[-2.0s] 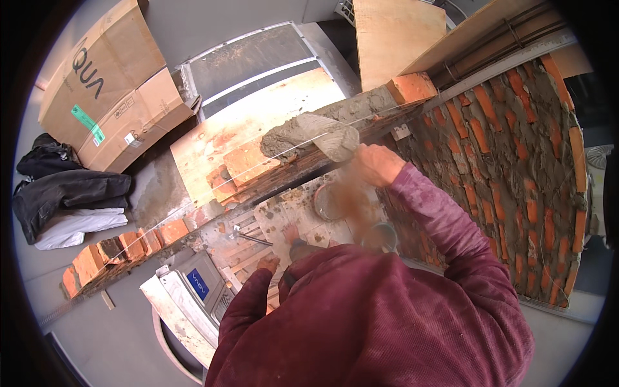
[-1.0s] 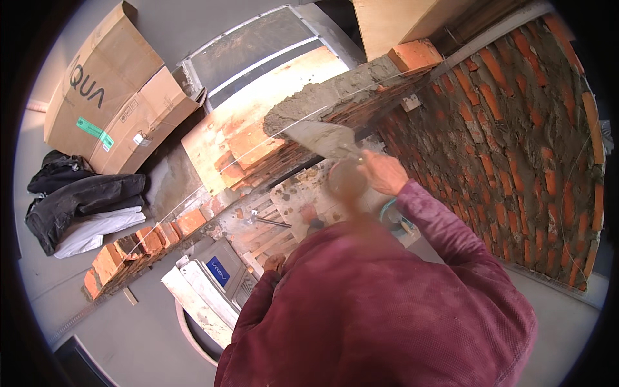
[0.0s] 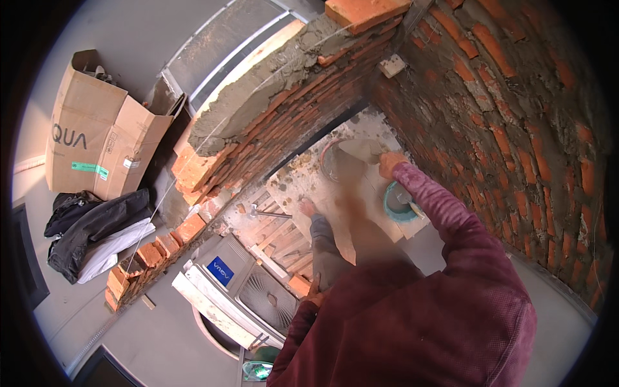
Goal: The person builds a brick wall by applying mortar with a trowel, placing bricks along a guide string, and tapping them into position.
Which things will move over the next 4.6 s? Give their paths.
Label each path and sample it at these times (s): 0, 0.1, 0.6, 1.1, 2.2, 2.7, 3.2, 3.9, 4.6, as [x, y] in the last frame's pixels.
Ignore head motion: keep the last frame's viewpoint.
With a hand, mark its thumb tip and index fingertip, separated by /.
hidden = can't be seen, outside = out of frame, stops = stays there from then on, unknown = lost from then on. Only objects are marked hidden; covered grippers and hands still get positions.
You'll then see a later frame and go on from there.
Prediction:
steel trowel with wooden handle: [362, 151] [361, 157] [348, 172] [346, 172] [343, 13] [412, 117] [378, 128] [402, 146] [389, 158]
left hand: [330, 289]/[319, 274] [344, 291]/[321, 274] [359, 302]/[334, 280] unknown
right hand: [382, 165]/[385, 163] [378, 171]/[380, 169] [356, 184]/[359, 183] [360, 188]/[360, 187] [406, 31]/[409, 28] [432, 156]/[433, 154] [388, 142]/[394, 135] [420, 151]/[425, 141] [412, 165]/[415, 156]

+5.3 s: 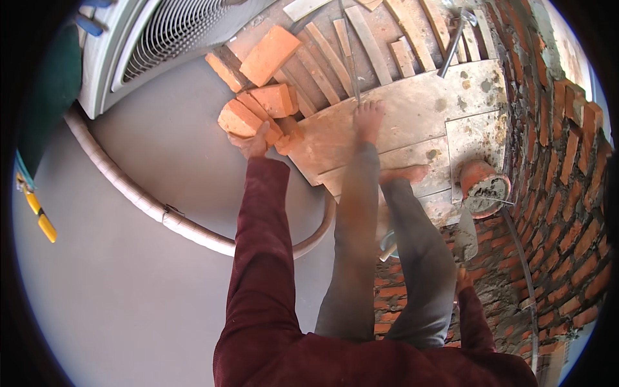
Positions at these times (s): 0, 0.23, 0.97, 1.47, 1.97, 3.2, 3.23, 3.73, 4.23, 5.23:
steel trowel with wooden handle: [466, 237] [463, 255] [449, 300] [434, 318] [481, 345] hidden hidden hidden hidden [564, 353]
orange clay brick: [241, 121] [254, 143] hidden hidden [571, 335] stops
left hand: [262, 123]/[234, 133] [230, 156]/[252, 137] unknown
right hand: [455, 275]/[458, 273] [445, 288]/[446, 287] [421, 307]/[418, 304] [419, 321]/[414, 318] [473, 356]/[464, 348] [547, 376]/[543, 369] unknown

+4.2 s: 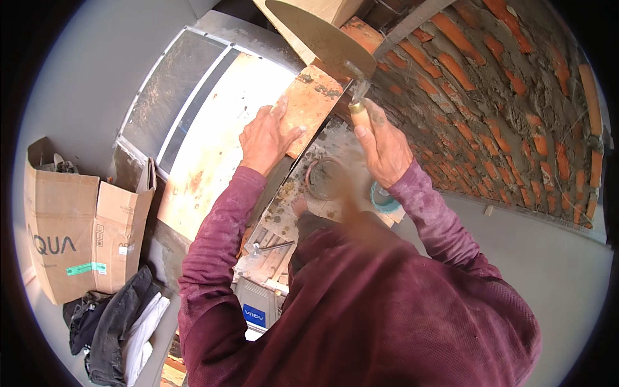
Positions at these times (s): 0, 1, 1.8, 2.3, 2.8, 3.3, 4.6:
steel trowel with wooden handle: [327, 44] [308, 80] [348, 125] [274, 226] [326, 61] [260, 111] [354, 180]
orange clay brick: [309, 104] [302, 115] [302, 105] [291, 107] stops
left hand: [301, 130]/[282, 99] [301, 131]/[282, 97] [289, 135]/[290, 113] [289, 131]/[282, 112] [332, 114]/[299, 103] [347, 116]/[319, 113] [394, 269]/[372, 269]
right hand: [359, 127]/[362, 105] [346, 141]/[352, 120] [363, 156]/[346, 176] [295, 225]/[289, 255] [391, 81]/[387, 69] [308, 91]/[304, 87] [372, 185]/[369, 175]

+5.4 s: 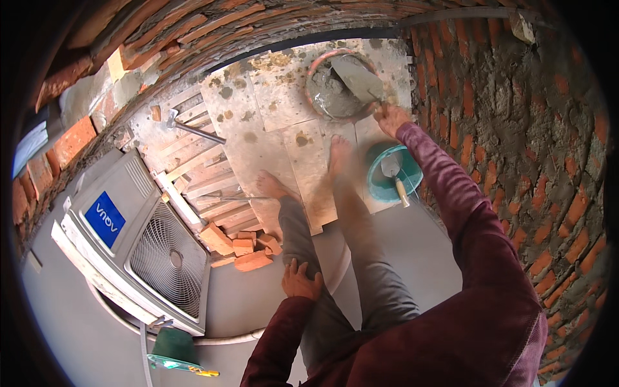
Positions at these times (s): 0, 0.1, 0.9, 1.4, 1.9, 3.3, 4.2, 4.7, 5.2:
steel trowel with wooden handle: [359, 80] [342, 92] [338, 96] [368, 111] hidden hidden [444, 58] [406, 89] [456, 87]
right hand: [372, 115]/[374, 110] [358, 113]/[364, 114] [345, 121]/[345, 122] [386, 157]/[388, 153] unknown

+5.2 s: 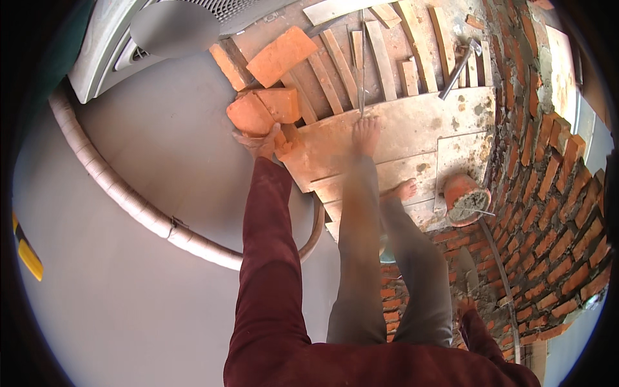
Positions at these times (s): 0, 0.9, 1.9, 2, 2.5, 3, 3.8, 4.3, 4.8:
steel trowel with wooden handle: [467, 273] [461, 278] [411, 278] [424, 273] [483, 314] hidden hidden [588, 305] hidden
orange clay brick: [251, 115] hidden hidden hidden hidden [589, 301] hidden [590, 299] [589, 292]
right hand: [459, 300]/[460, 297] [446, 302]/[445, 298] [392, 277]/[391, 278] [403, 281]/[402, 280] [472, 322]/[462, 317] [556, 359]/[553, 354] [572, 336]/[572, 330] stops

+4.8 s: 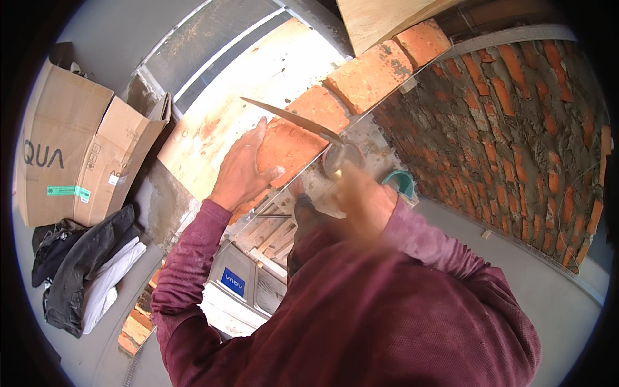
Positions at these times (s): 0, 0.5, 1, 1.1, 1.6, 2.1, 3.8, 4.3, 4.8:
steel trowel with wooden handle: [298, 121] [305, 124] [308, 114] [312, 117] [292, 128] [328, 193] [390, 129] [370, 99] [349, 41]
orange clay brick: [298, 134] [292, 132] [286, 131] [290, 130] [294, 130] stops
left hand: [277, 170]/[261, 119] [274, 171]/[260, 119] [271, 171]/[259, 118] [271, 169]/[258, 118] [276, 171]/[247, 135] [285, 149]/[283, 126] [313, 153]/[298, 137] [333, 161]/[316, 131] [342, 176]/[310, 145]
right hand: [343, 197]/[347, 165] [335, 189]/[340, 167] [337, 187]/[346, 170] [339, 184]/[345, 169] [331, 192]/[336, 176] [374, 196]/[375, 189] [432, 148]/[429, 142] [418, 116]/[426, 111] [385, 41]/[389, 37]

